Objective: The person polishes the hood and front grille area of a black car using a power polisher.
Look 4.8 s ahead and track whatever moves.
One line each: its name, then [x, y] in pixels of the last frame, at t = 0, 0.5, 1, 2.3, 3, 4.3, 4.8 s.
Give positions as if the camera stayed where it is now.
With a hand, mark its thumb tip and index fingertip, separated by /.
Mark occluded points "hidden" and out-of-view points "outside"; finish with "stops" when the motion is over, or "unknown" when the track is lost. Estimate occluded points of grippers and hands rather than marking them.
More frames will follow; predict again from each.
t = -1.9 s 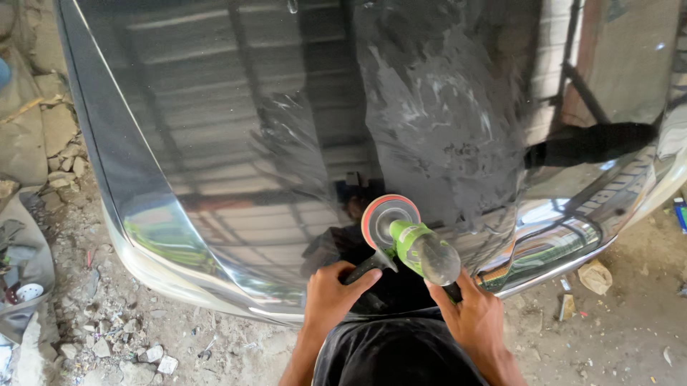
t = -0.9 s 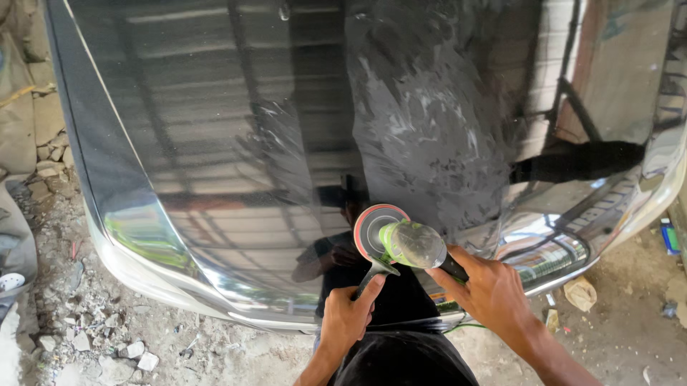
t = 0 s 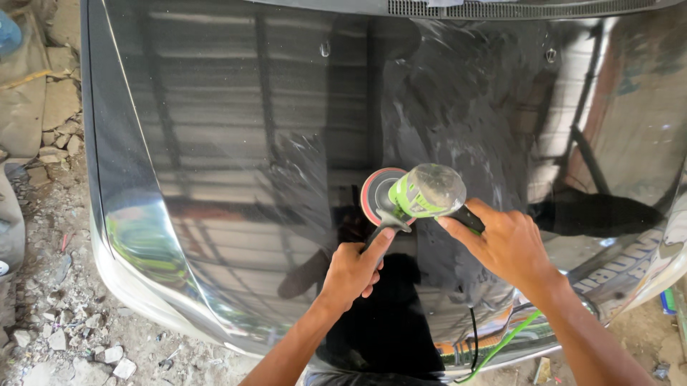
green power polisher: [413, 195] [413, 100] [398, 25] outside outside [422, 169] [413, 261]
left hand: [390, 232]/[375, 272] [389, 133]/[374, 174] [373, 57]/[358, 101] outside/[353, 26] [364, 28]/[351, 75] [406, 202]/[397, 238] [396, 295]/[389, 329]
right hand: [446, 224]/[468, 218] [440, 125]/[470, 126] [422, 49]/[446, 40] outside [411, 15]/[432, 5] [453, 190]/[470, 173] [444, 287]/[460, 268]

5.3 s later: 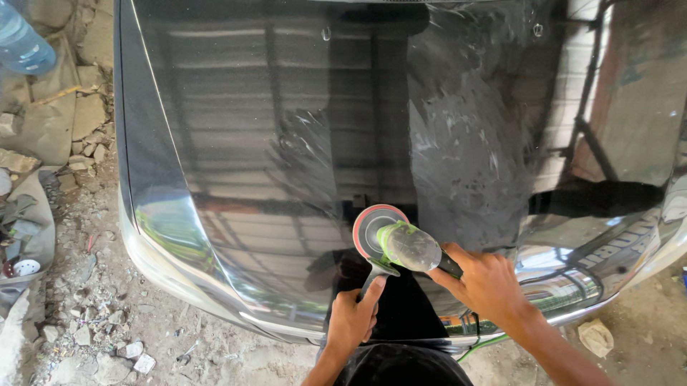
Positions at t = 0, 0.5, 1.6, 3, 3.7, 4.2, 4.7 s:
green power polisher: [398, 241] [422, 261] [427, 107] outside outside [401, 36] [415, 111]
left hand: [380, 279]/[369, 315] [404, 297]/[394, 334] [411, 139]/[400, 177] outside/[376, 35] outside/[371, 27] [386, 67]/[377, 105] [400, 140]/[390, 175]
right hand: [431, 269]/[445, 251] [457, 291]/[465, 269] [457, 123]/[475, 115] outside outside [426, 52]/[442, 45] [441, 128]/[457, 120]

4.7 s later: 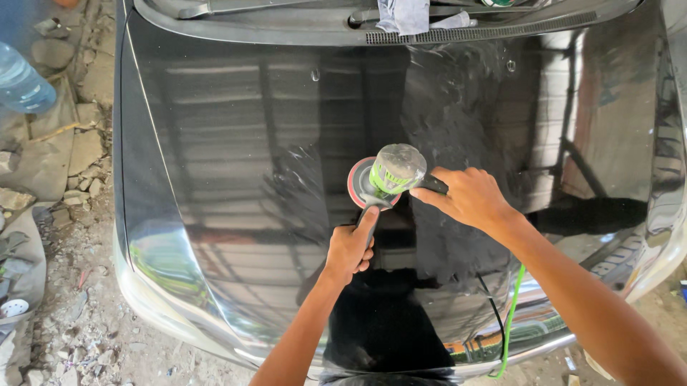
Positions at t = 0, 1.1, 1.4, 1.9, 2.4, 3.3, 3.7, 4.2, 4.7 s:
green power polisher: [389, 176] [419, 315] [416, 297] [399, 191] [377, 88] [343, 27] [379, 40] [399, 136] [391, 262]
left hand: [374, 207]/[366, 244] [403, 357]/outside [400, 336]/[394, 377] [386, 225]/[380, 262] [362, 122]/[358, 162] [325, 59]/[318, 100] [362, 71]/[353, 112] [384, 170]/[375, 207] [379, 299]/[372, 339]
right hand: [417, 194]/[434, 183] [457, 353]/[469, 325] [450, 327]/[467, 307] [430, 211]/[448, 194] [404, 102]/[426, 99] [363, 44]/[391, 42] [402, 58]/[430, 59] [427, 155]/[445, 144] [423, 286]/[441, 272]

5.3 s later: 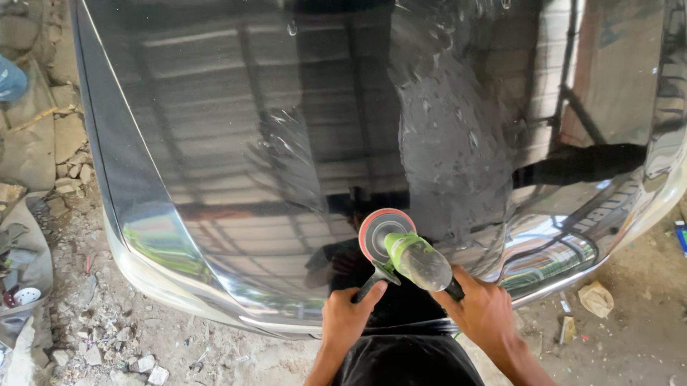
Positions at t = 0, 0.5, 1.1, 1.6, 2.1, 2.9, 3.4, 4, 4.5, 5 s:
green power polisher: [406, 252] [390, 282] [460, 261] [453, 153] [437, 29] outside outside outside outside outside
left hand: [382, 285]/[366, 311] [364, 313]/[346, 339] [444, 293]/[431, 328] [439, 185]/[428, 224] [415, 62]/[404, 104] outside outside outside outside outside
right hand: [433, 289]/[448, 267] [422, 321]/[431, 294] [499, 290]/[508, 274] [488, 175]/[509, 165] [462, 46]/[483, 37] outside outside outside outside outside

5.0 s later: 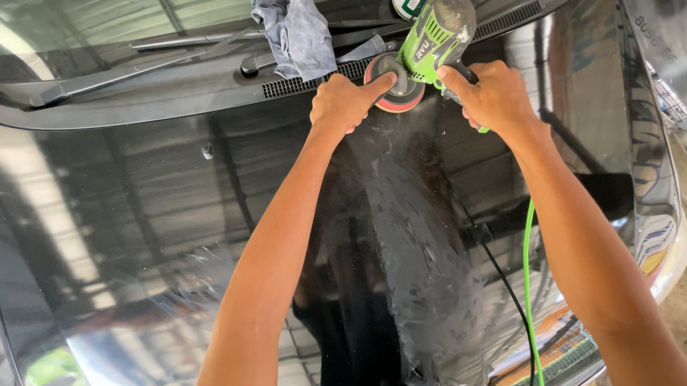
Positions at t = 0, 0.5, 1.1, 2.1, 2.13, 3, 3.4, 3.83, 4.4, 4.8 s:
green power polisher: [426, 50] [401, 63] [354, 74] [265, 98] [261, 98] [268, 144] [333, 139] [371, 127] [413, 107] [444, 93]
left hand: [395, 79]/[362, 115] [370, 93]/[339, 132] [329, 106]/[301, 146] [245, 135]/[226, 179] [241, 136]/[222, 180] [250, 181]/[231, 225] [308, 174]/[285, 215] [344, 160]/[317, 199] [387, 139]/[357, 178] [415, 123]/[383, 160]
right hand: [439, 74]/[465, 105] [415, 84]/[441, 107] [373, 95]/[401, 116] [286, 118]/[327, 134] [283, 119]/[324, 134] [295, 163]/[336, 175] [355, 160]/[389, 175] [390, 148]/[425, 168] [432, 129]/[460, 153] [460, 114]/[486, 142]

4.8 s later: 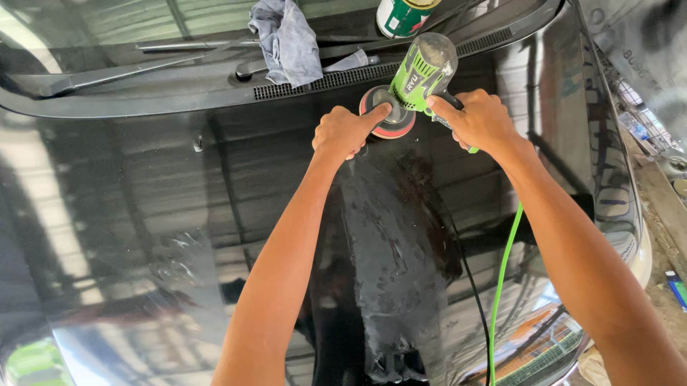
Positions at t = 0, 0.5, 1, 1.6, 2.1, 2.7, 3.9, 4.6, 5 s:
green power polisher: [415, 83] [422, 84] [421, 108] [389, 125] [348, 130] [292, 147] [222, 204] [292, 206] [323, 197]
left hand: [390, 109]/[361, 142] [397, 110]/[368, 143] [396, 136]/[366, 170] [365, 155]/[337, 189] [325, 163]/[300, 201] [273, 180]/[252, 219] [204, 247]/[190, 294] [272, 242]/[251, 284] [301, 232]/[277, 272]
right hand: [430, 102]/[454, 129] [437, 103]/[460, 133] [437, 132]/[459, 157] [405, 148]/[433, 171] [365, 154]/[396, 173] [312, 166]/[349, 182] [250, 223]/[300, 226] [313, 228]/[353, 239] [343, 219]/[380, 235]

